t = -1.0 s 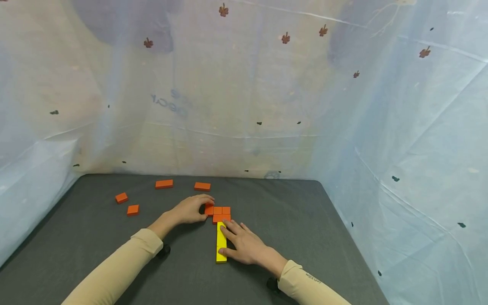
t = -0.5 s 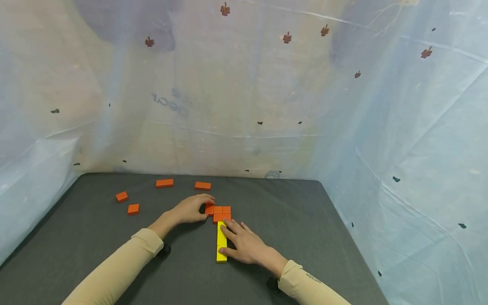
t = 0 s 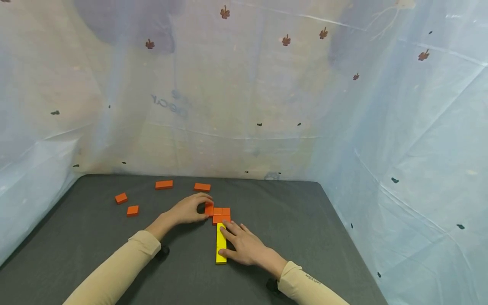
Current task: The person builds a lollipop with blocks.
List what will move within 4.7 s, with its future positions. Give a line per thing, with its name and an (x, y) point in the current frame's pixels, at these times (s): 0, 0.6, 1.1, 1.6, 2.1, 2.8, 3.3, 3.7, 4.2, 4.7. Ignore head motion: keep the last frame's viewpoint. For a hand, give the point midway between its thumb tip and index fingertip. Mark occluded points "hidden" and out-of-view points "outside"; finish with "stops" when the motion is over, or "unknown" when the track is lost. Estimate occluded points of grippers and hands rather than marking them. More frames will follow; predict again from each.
orange rectangular block: (202, 187) (202, 187) (204, 187) (206, 187) (205, 186) (213, 188) (229, 196) (237, 204) stops
left hand: (207, 212) (200, 192) (202, 189) (204, 190) (202, 189) (210, 191) (226, 200) (233, 207) stops

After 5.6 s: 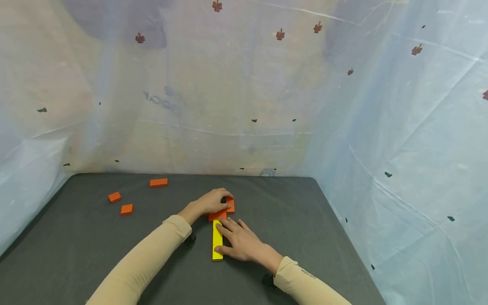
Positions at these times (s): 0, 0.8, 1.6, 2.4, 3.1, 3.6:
small orange square block: (127, 208) (127, 208) (126, 209) (128, 208) (162, 199) (193, 194)
left hand: (229, 204) (189, 184) (126, 204) (124, 210) (159, 201) (190, 195)

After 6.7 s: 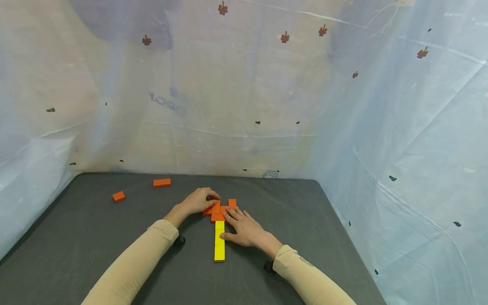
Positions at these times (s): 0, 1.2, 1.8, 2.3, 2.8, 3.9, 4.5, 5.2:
small orange square block: (119, 197) (119, 197) (119, 197) (120, 197) (121, 197) (174, 190) (206, 191) (223, 199)
left hand: (215, 202) (153, 184) (122, 190) (115, 195) (117, 197) (170, 191) (205, 193) (221, 200)

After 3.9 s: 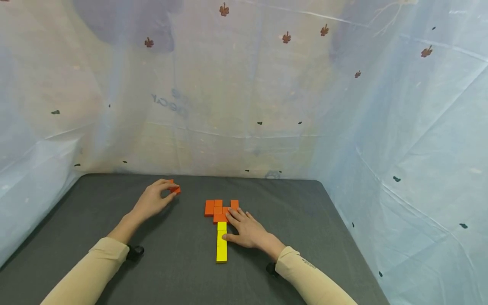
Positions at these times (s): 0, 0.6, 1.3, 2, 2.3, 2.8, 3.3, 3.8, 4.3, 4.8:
small orange square block: (176, 191) (208, 191) (225, 200) stops
left hand: (173, 191) (207, 193) (223, 200) (225, 204) (225, 205) (224, 202) (203, 189) (173, 181) (159, 184) (157, 185)

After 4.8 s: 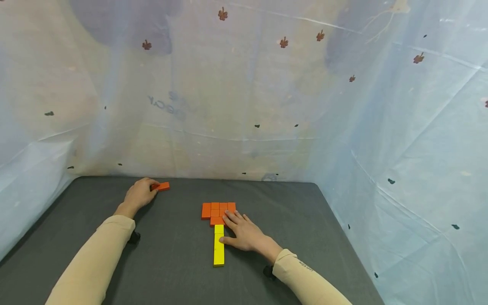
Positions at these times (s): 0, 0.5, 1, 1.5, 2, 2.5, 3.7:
orange rectangular block: (161, 186) (163, 188) (175, 187) (192, 190) (212, 192) (221, 196) (220, 200)
left hand: (153, 188) (155, 189) (168, 190) (186, 193) (206, 194) (216, 198) (215, 200)

